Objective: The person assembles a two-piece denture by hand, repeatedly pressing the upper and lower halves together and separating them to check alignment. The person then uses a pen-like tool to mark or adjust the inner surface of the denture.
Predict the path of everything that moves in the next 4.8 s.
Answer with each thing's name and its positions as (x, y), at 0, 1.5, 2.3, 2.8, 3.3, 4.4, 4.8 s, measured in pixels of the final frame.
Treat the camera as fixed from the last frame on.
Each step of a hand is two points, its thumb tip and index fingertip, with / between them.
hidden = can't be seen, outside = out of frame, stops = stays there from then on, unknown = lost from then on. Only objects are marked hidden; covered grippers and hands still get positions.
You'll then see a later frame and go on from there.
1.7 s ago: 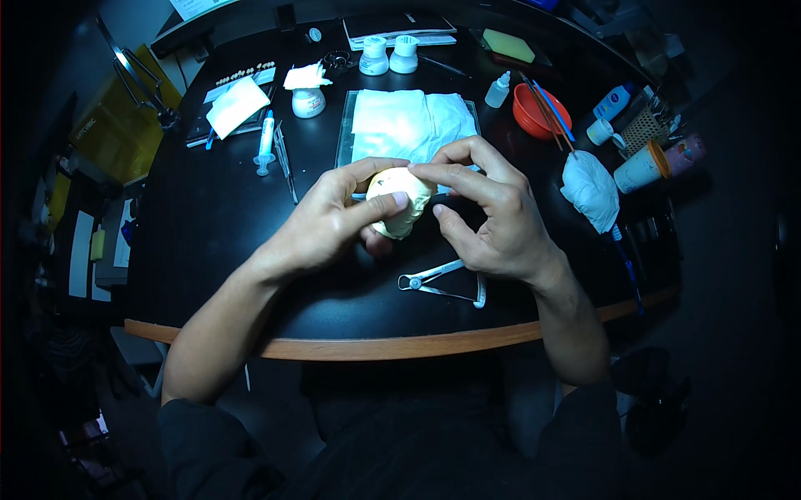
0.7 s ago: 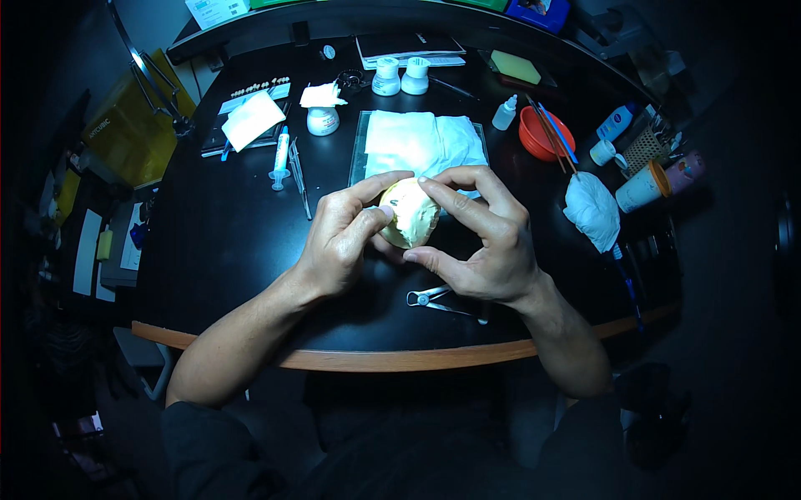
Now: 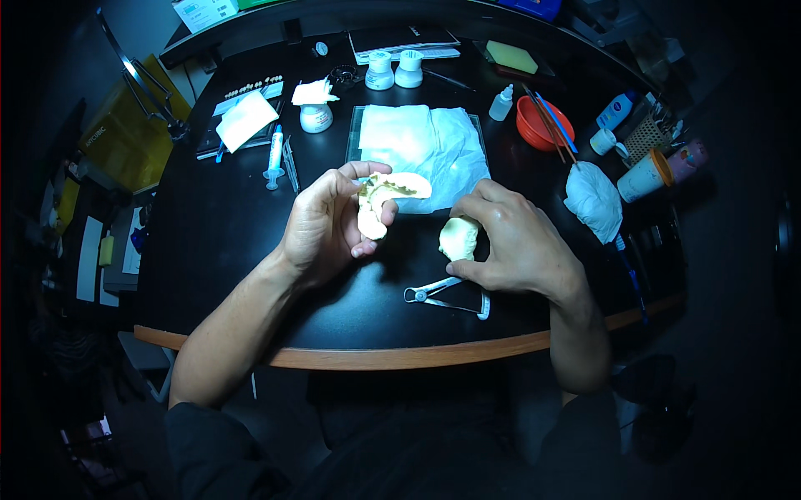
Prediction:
horseshoe-shaped yellow dental cast: (382, 195) (403, 220) (401, 222) (400, 222) (398, 223) (381, 266) (381, 266)
metal dental caliper: (449, 296) (449, 296) (449, 296) (449, 296) (449, 296) (449, 296) (436, 308)
tiny metal dental crown: (368, 182) (398, 203) (395, 205) (393, 205) (391, 207) (388, 188) (396, 198)
left hand: (353, 176)/(388, 172) (393, 210)/(399, 201) (390, 215)/(392, 207) (387, 211)/(391, 203) (385, 210)/(388, 204) (381, 192)/(387, 180) (391, 202)/(397, 190)
right hand: (461, 265)/(463, 223) (429, 236)/(418, 210) (433, 229)/(412, 209) (433, 230)/(410, 209) (431, 231)/(409, 208) (446, 279)/(437, 260) (443, 292)/(441, 277)

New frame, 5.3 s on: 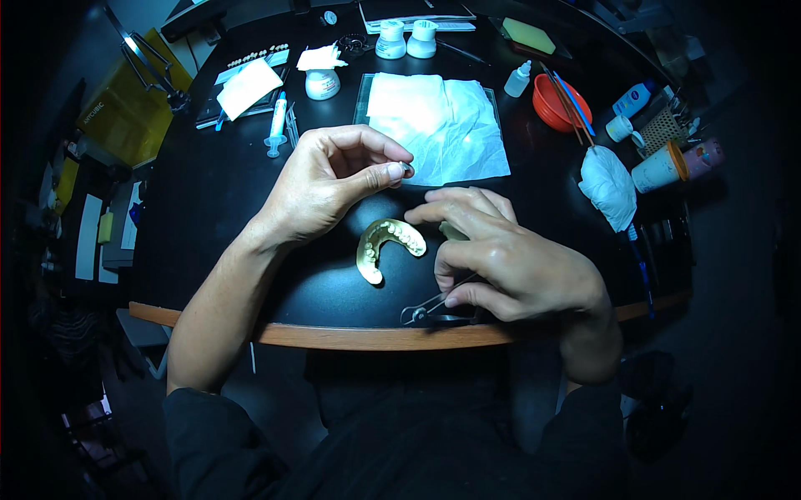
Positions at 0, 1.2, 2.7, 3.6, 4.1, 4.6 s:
metal dental caliper: (441, 309) (468, 187) (453, 213) (453, 194) (453, 195) (456, 205)
right hand: (453, 292)/(454, 274) (449, 191)/(445, 185) (442, 194)/(427, 201) stops

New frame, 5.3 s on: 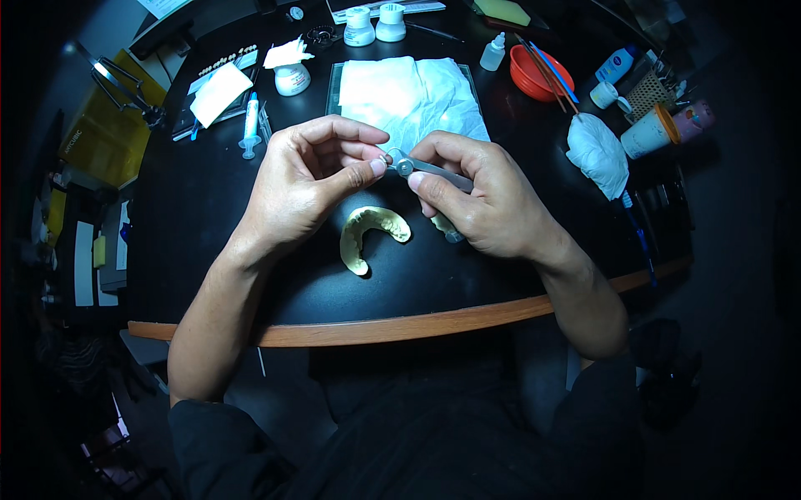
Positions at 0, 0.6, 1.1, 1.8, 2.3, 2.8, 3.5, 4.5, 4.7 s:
horseshoe-shaped yellow dental cast: (368, 227) (368, 227) (368, 227) (374, 215) (391, 196) (398, 182) (397, 183) (390, 177) (391, 177)
metal dental caliper: (438, 179) (411, 288) (409, 283) (430, 270) stops
tiny metal dental crown: (387, 160) (367, 160) (365, 168) (362, 180) (377, 185) (386, 166) (387, 167) (387, 161) (388, 160)
left hand: (380, 167)/(384, 141) (359, 167)/(358, 159) (360, 176)/(359, 170) (357, 188)/(359, 179) (367, 187)/(371, 179) (379, 180)/(378, 146) (375, 170)/(376, 165) (363, 155)/(383, 157) (354, 151)/(384, 155)
right hand: (414, 181)/(409, 183) (422, 292)/(430, 278) (413, 272)/(413, 249) (398, 219)/(405, 204) (407, 205)/(423, 191) (410, 194)/(430, 184) (411, 190)/(431, 182) (417, 187)/(430, 181) (418, 183)/(432, 178)

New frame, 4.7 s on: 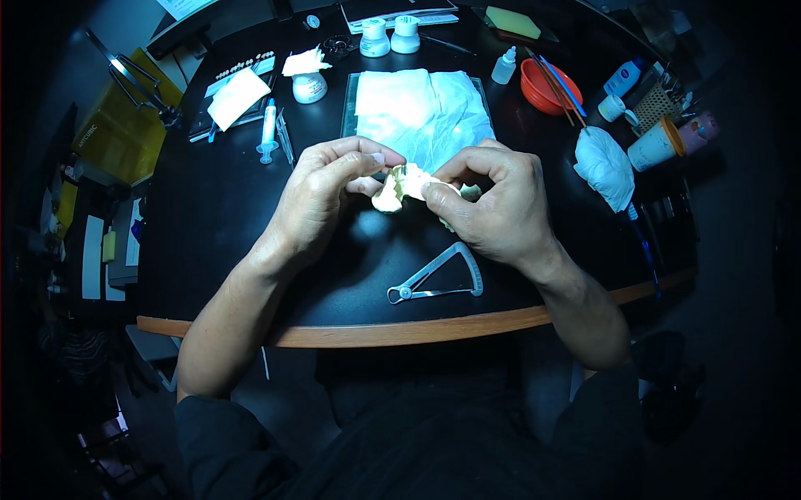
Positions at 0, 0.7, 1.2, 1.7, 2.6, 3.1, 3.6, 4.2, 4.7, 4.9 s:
horseshoe-shaped yellow dental cast: (405, 185) (389, 149) (395, 141) (397, 173) (400, 160) (402, 154) (400, 153) (401, 155) (403, 141) (412, 139)
small rounded pale dental cast: (466, 196) (455, 200) (477, 140) (435, 159) (427, 157) (430, 157) (426, 162) (430, 166) (425, 158) (430, 157)
tiny metal dental crown: (403, 169) (368, 137) hidden hidden (411, 136) (419, 145) (408, 149) (401, 153) (404, 164) (412, 175)
left hand: (370, 159)/(398, 164) (374, 151)/(390, 129) (376, 157)/(391, 127) (404, 187)/(407, 141) (415, 194)/(409, 119) (420, 205)/(405, 112) (419, 207)/(412, 119) (408, 201)/(412, 124) (392, 178)/(397, 128) (394, 186)/(401, 140)
right hand: (430, 192)/(444, 187) (453, 197)/(471, 170) (463, 173)/(481, 131) (429, 196)/(445, 129) (431, 202)/(442, 121) (434, 212)/(443, 123) (433, 214)/(435, 133) (431, 213)/(428, 139) (445, 195)/(434, 146) (454, 192)/(439, 164)

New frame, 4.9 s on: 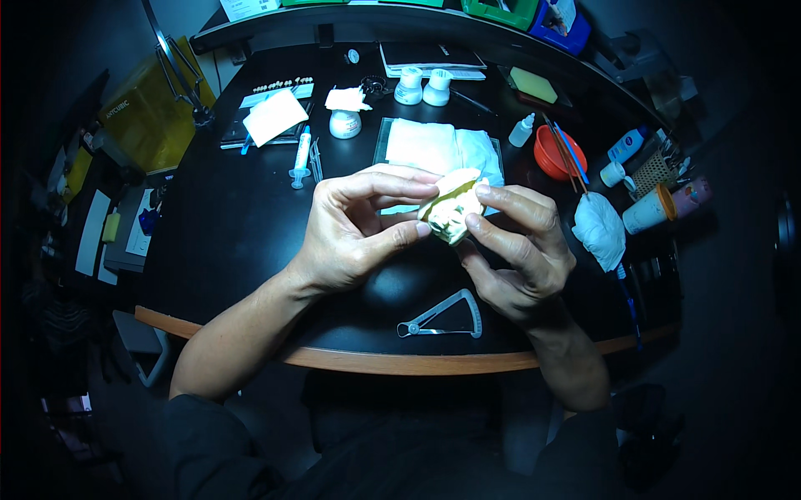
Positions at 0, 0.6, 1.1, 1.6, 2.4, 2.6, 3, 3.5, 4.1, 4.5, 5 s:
horseshoe-shaped yellow dental cast: (446, 195) (440, 193) (433, 208) stops
tiny metal dental crown: (439, 225) (438, 213) (435, 207) (433, 203) (444, 190) hidden hidden hidden hidden (444, 186) (439, 206)
left hand: (421, 232)/(435, 193) (425, 228)/(435, 182) (424, 219)/(436, 179) (419, 216)/(432, 182) (427, 218)/(437, 182) (427, 214)/(436, 181) (431, 210)/(437, 178) (433, 217)/(433, 185) (437, 216)/(431, 187) (435, 218)/(431, 183) (441, 240)/(415, 204)
right hand: (470, 244)/(466, 220) (461, 246)/(466, 203) (454, 258)/(464, 197) (448, 257)/(466, 194) (451, 246)/(470, 184) (455, 242)/(469, 181) (460, 238)/(470, 179) (460, 237)/(465, 183) (463, 236)/(464, 182) (463, 230)/(466, 176) (467, 250)/(461, 186)

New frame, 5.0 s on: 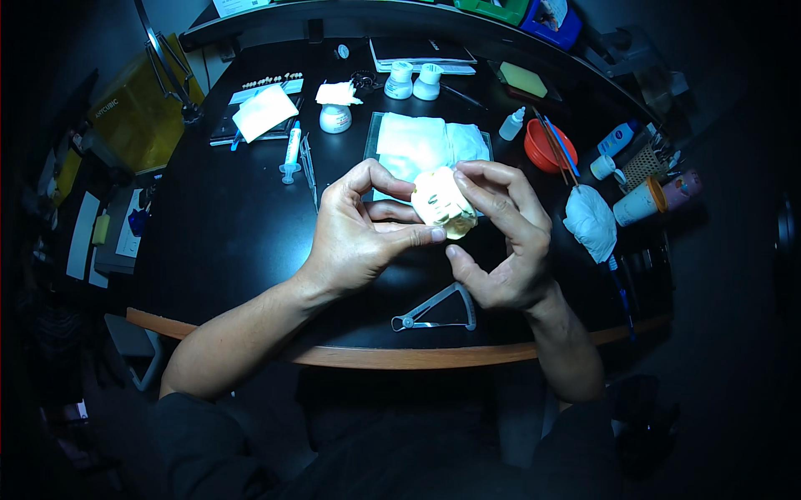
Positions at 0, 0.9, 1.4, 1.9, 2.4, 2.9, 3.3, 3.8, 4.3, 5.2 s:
horseshoe-shaped yellow dental cast: (429, 203) (430, 230) (419, 236) (376, 195) (385, 203) (385, 204) (391, 205) (392, 212) (401, 233) (407, 240)
small rounded pale dental cast: (454, 203) (451, 208) (435, 215) (389, 176) (392, 183) (392, 180) (394, 183) (385, 189) (397, 209) (408, 217)
tiny metal dental crown: (432, 199) (430, 218) (429, 230) hidden hidden hidden hidden hidden hidden hidden
black pen: (464, 96) (464, 96) (464, 96) (464, 96) (464, 96) (468, 86) (472, 76) (524, 238) (482, 284) (476, 284)
left hand: (435, 233)/(408, 197) (423, 230)/(437, 185) (426, 258)/(434, 188) (396, 210)/(391, 160) (396, 215)/(393, 165) (404, 211)/(394, 158) (416, 213)/(399, 162) (402, 222)/(390, 179) (416, 236)/(400, 199) (415, 236)/(400, 211)
right hand: (460, 243)/(454, 178) (456, 230)/(437, 204) (455, 248)/(442, 196) (464, 192)/(464, 163) (471, 107)/(470, 99) (472, 103)/(474, 93) (493, 107)/(499, 98) (476, 216)/(475, 196) (430, 246)/(439, 234) (430, 242)/(443, 238)

